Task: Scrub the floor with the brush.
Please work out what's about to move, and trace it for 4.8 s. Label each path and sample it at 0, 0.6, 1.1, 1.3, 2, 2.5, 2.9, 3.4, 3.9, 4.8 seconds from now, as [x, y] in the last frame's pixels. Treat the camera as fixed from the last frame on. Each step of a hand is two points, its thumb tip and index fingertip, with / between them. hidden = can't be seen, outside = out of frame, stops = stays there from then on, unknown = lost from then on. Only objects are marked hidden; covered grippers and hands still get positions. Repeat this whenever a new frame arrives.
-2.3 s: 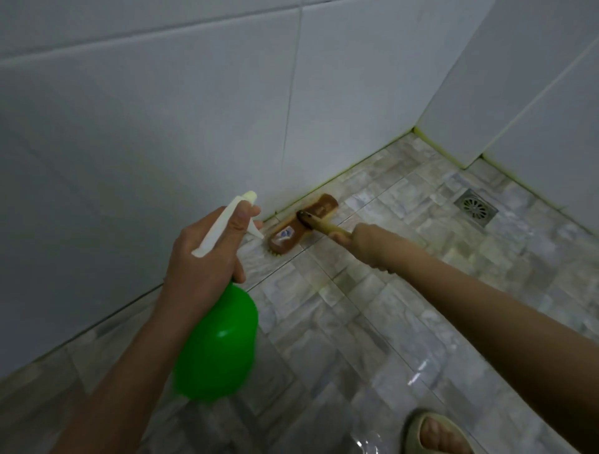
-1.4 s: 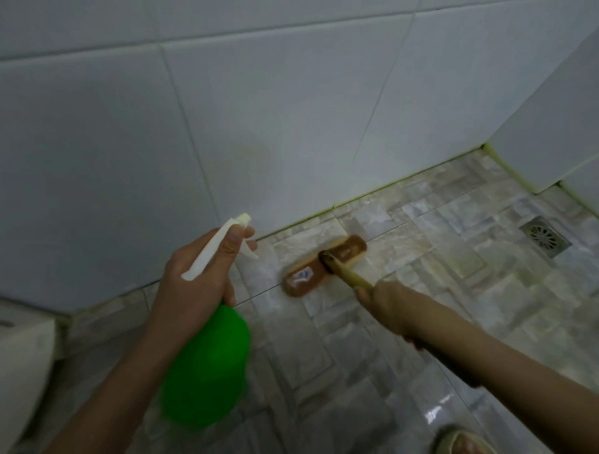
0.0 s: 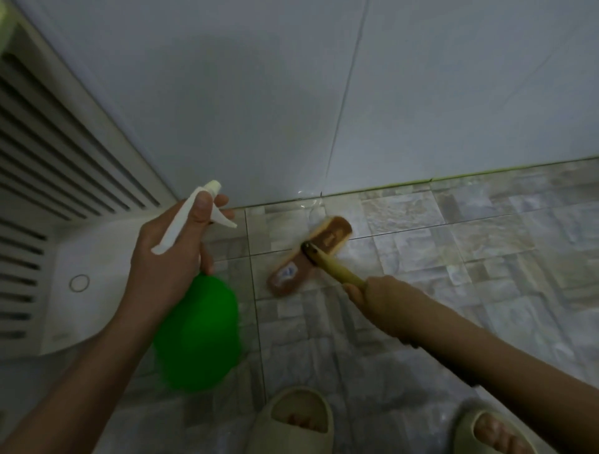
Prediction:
green spray bottle with white trigger: [197, 314] [209, 332] [278, 328] [321, 318] [440, 273] [494, 260] [565, 263] [594, 269] [580, 295] outside
brown scrub brush with wooden handle: [311, 253] [271, 267] [372, 287] [406, 272] [487, 263] [542, 237] [593, 268] [590, 249] outside outside
left hand: [202, 185]/[230, 198] [226, 208]/[250, 213] [304, 216]/[320, 217] [347, 206]/[369, 215] [492, 174]/[486, 186] [574, 185]/[551, 206] outside outside outside outside
right hand: [342, 283]/[364, 306] [320, 284]/[345, 288] [430, 306]/[457, 318] [462, 299]/[488, 309] [526, 290]/[545, 321] [584, 266]/outside outside outside outside outside

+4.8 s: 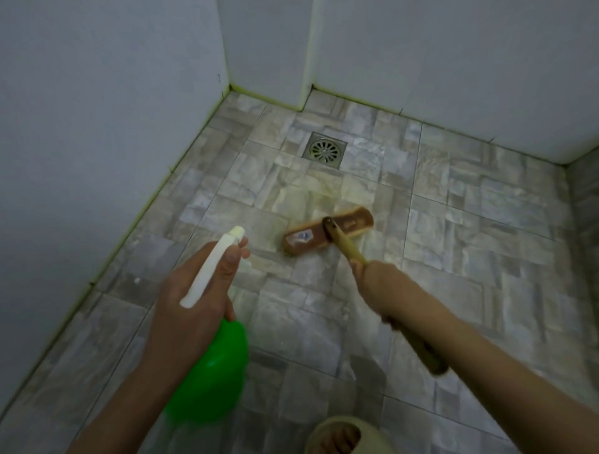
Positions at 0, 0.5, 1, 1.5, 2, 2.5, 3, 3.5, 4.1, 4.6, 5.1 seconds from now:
green spray bottle with white trigger: [211, 356] [221, 320] [193, 350] [142, 384] [118, 391] [147, 346] [175, 291] [184, 269] [198, 284] [198, 326] [222, 382]
brown scrub brush with wooden handle: [330, 228] [317, 181] [316, 196] [266, 273] [251, 242] [261, 167] [270, 157] [284, 118] [297, 167] [291, 230] [316, 272]
left hand: [227, 251]/[246, 240] [231, 223]/[248, 219] [186, 229]/[215, 232] [128, 235]/[163, 232] [100, 246]/[133, 238] [145, 214]/[178, 218] [182, 179]/[207, 182] [189, 167]/[213, 170] [206, 180]/[229, 186] [204, 221]/[230, 218] [244, 264]/[262, 254]
right hand: [351, 258]/[368, 292] [334, 208]/[348, 236] [340, 219]/[358, 245] [295, 299]/[317, 319] [282, 266]/[303, 287] [283, 182]/[306, 205] [298, 160]/[316, 182] [299, 137]/[314, 164] [319, 192]/[335, 218] [326, 257]/[344, 278] [357, 311]/[379, 325]

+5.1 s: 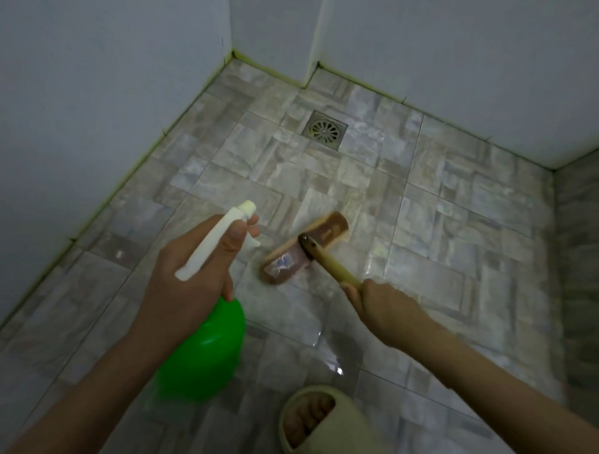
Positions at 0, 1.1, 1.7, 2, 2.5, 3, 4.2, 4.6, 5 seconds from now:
green spray bottle with white trigger: [206, 334] [260, 309] [296, 275] [299, 261] [293, 259] [287, 253] [279, 278] [356, 350] [374, 375]
brown scrub brush with wooden handle: [306, 245] [370, 245] [383, 226] [380, 193] [359, 180] [348, 159] [435, 215] [489, 332] [447, 317]
left hand: [236, 220]/[255, 214] [303, 199]/[314, 204] [346, 179]/[356, 184] [329, 161]/[338, 161] [304, 162]/[318, 169] [293, 158]/[307, 159] [385, 156]/[386, 172] [457, 226]/[480, 240] [428, 275]/[441, 272]
right hand: [342, 286]/[362, 301] [400, 290]/[403, 297] [402, 275]/[410, 231] [398, 228]/[394, 188] [377, 215]/[369, 177] [365, 189]/[357, 153] [469, 251]/[456, 223] [544, 376]/[513, 333] [475, 359]/[475, 319]

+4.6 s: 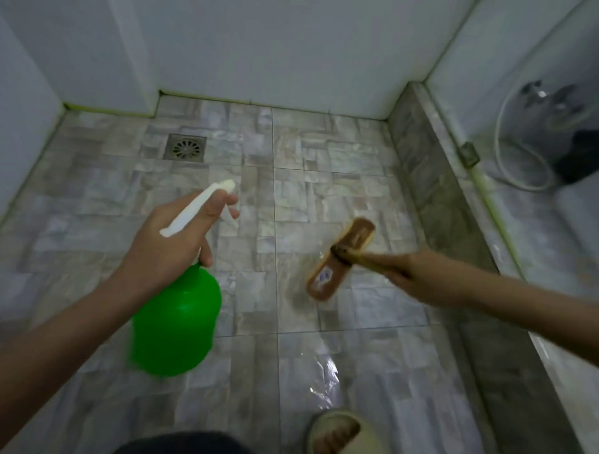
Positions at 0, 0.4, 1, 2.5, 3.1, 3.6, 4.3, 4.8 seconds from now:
green spray bottle with white trigger: [179, 303] [224, 320] [240, 333] [306, 321] [307, 298] [317, 270] [273, 266] [266, 260]
brown scrub brush with wooden handle: [342, 256] [314, 259] [337, 267] [405, 287] [405, 232] [396, 195] [375, 192] [337, 186]
left hand: [222, 186]/[243, 189] [242, 230]/[257, 224] [247, 240]/[259, 233] [316, 236]/[325, 232] [323, 221]/[326, 219] [344, 196]/[352, 197] [276, 187]/[289, 187] [268, 182]/[281, 182]
right hand: [383, 269]/[356, 249] [347, 281]/[329, 251] [372, 277]/[350, 261] [433, 316]/[417, 290] [426, 258]/[417, 236] [415, 215]/[405, 196] [397, 206]/[387, 194] [361, 195]/[347, 185]

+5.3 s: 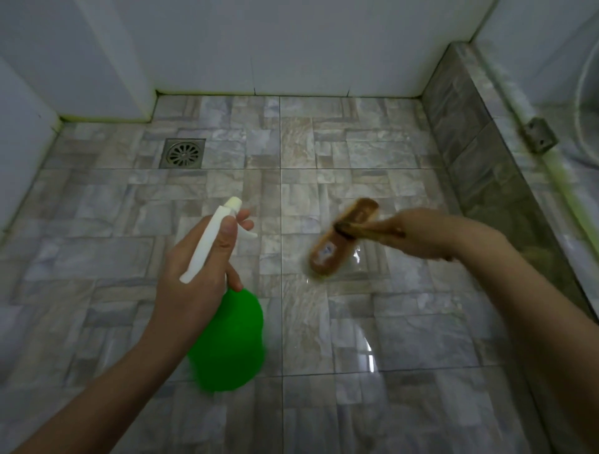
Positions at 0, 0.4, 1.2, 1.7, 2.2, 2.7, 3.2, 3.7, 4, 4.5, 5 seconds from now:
green spray bottle with white trigger: [228, 323] [207, 333] [138, 353] [108, 362] [60, 378] [40, 377] [39, 387] [122, 372] [164, 347] [196, 307] [178, 294]
brown scrub brush with wooden handle: [343, 233] [329, 262] [279, 217] [219, 186] [217, 232] [172, 184] [171, 167] [288, 198] [335, 166] [395, 169] [328, 165]
left hand: [224, 218]/[245, 210] [204, 221]/[224, 211] [124, 239]/[156, 230] [85, 245]/[118, 234] [23, 257]/[69, 246] outside/[46, 244] [5, 261]/[50, 246] [113, 248]/[145, 233] [159, 226]/[187, 220] [194, 202]/[216, 192] [163, 195]/[189, 189]
right hand: [374, 232]/[359, 227] [363, 267]/[344, 258] [300, 214]/[298, 209] [244, 188]/[231, 181] [244, 256]/[211, 219] [189, 198]/[170, 173] [198, 180]/[172, 157] [324, 203]/[310, 193] [359, 179]/[348, 163] [422, 170]/[416, 165] [343, 160]/[346, 170]

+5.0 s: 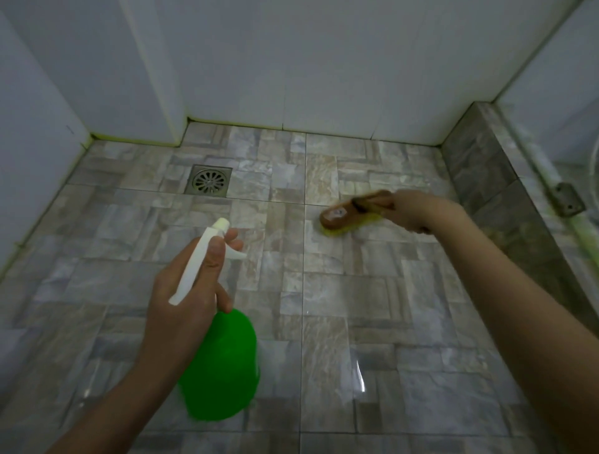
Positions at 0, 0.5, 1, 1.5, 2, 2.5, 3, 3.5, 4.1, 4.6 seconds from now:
green spray bottle with white trigger: [220, 346] [195, 341] [116, 382] outside hidden hidden hidden hidden hidden hidden
brown scrub brush with wooden handle: [358, 208] [273, 182] [239, 211] [196, 314] outside outside outside outside hidden outside
left hand: [214, 238]/[239, 233] [192, 237]/[212, 226] [104, 255]/[140, 244] outside unknown
right hand: [375, 204]/[376, 214] [297, 189]/[285, 180] [261, 209]/[255, 211] [225, 302]/[201, 307] [147, 443]/outside outside outside outside unknown

